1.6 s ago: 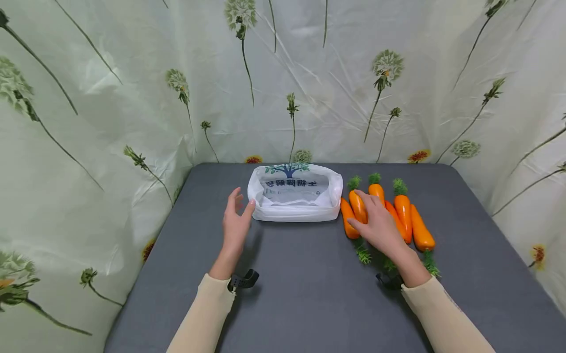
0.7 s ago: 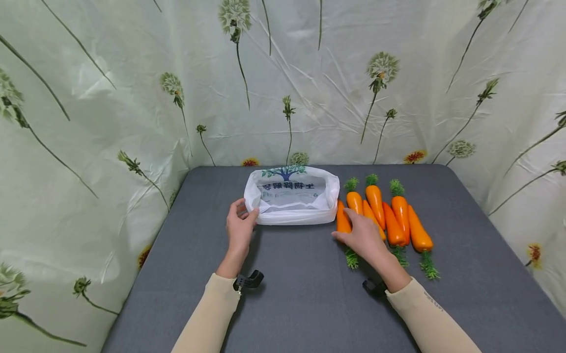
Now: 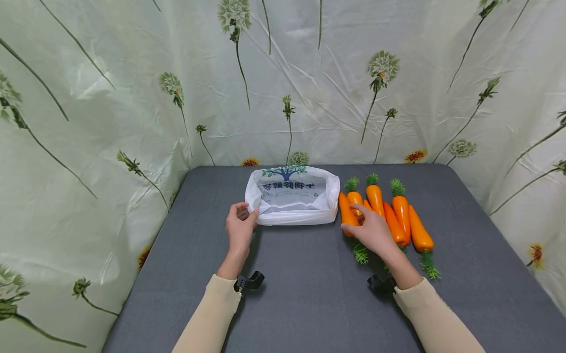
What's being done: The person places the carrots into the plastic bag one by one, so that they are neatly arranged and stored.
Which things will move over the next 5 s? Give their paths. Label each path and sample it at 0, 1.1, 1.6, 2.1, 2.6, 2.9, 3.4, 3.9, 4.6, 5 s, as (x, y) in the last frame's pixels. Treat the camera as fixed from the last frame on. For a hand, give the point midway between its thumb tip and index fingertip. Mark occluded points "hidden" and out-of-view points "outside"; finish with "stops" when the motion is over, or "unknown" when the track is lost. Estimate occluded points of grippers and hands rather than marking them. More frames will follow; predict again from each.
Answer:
orange toy carrot: (348, 214) (351, 193) (347, 188) (337, 181) (321, 174) (310, 168) (293, 173) (290, 195) (285, 209) (285, 210)
right hand: (345, 216) (350, 195) (347, 191) (336, 184) (320, 179) (309, 172) (295, 178) (293, 198) (293, 208) (295, 207)

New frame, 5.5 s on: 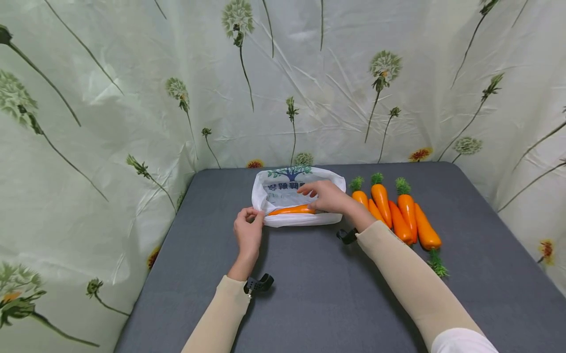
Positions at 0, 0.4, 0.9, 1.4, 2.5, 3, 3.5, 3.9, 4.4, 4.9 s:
orange toy carrot: (375, 212) (375, 212) (375, 212) (375, 212) (375, 212) (370, 227) (369, 229) (373, 225) (371, 216) (366, 208)
right hand: (300, 200) (307, 193) (323, 187) (347, 194) (372, 220) (368, 224) (371, 223) (375, 219) (375, 213) (371, 207)

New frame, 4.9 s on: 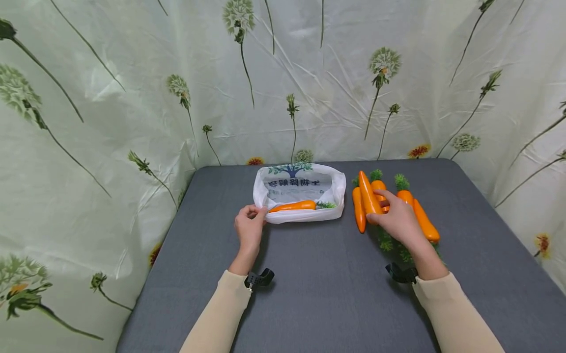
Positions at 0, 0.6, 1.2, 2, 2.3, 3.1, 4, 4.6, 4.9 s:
orange toy carrot: (370, 196) (362, 189) (350, 178) (325, 167) (317, 167) (293, 180) (291, 197) (289, 200) (288, 201)
right hand: (371, 202) (363, 195) (350, 186) (327, 174) (318, 174) (300, 185) (299, 196) (294, 200) (295, 200)

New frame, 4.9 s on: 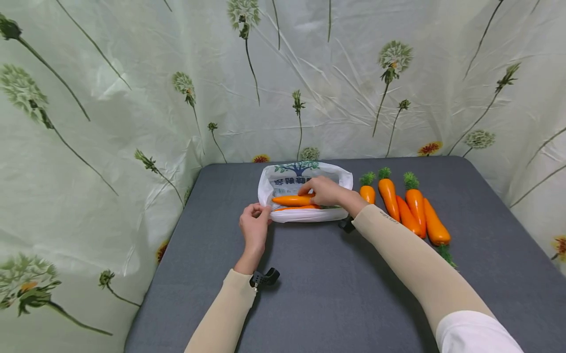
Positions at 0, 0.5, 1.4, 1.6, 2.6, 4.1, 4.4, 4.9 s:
right hand: (301, 199) (303, 199) (312, 185) (321, 182) (371, 188) (394, 217) stops

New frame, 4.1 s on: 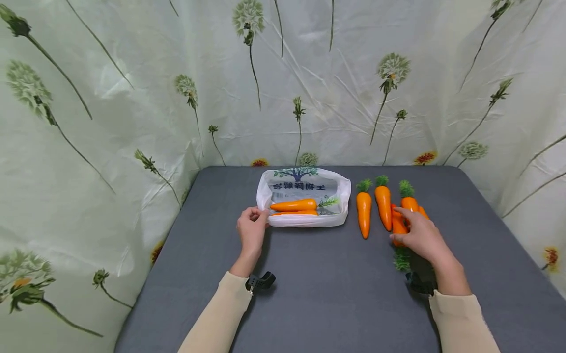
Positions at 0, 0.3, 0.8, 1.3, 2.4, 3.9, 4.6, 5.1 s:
dark orange toy carrot: (398, 225) (397, 224) (398, 220) (398, 214) (382, 196) (324, 180) (302, 177) (292, 179)
right hand: (390, 223) (390, 225) (392, 225) (396, 218) (383, 202) (331, 186) (312, 182) (300, 182)

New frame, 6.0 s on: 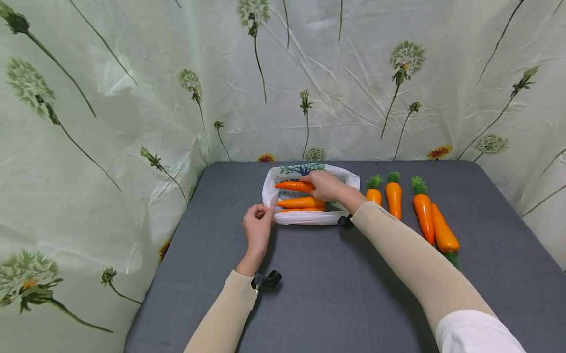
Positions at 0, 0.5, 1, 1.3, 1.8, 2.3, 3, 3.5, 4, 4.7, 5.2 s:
right hand: (303, 186) (304, 189) (304, 190) (304, 190) (306, 184) (325, 179) (370, 190) (412, 206) (435, 219) (440, 228) (447, 224)

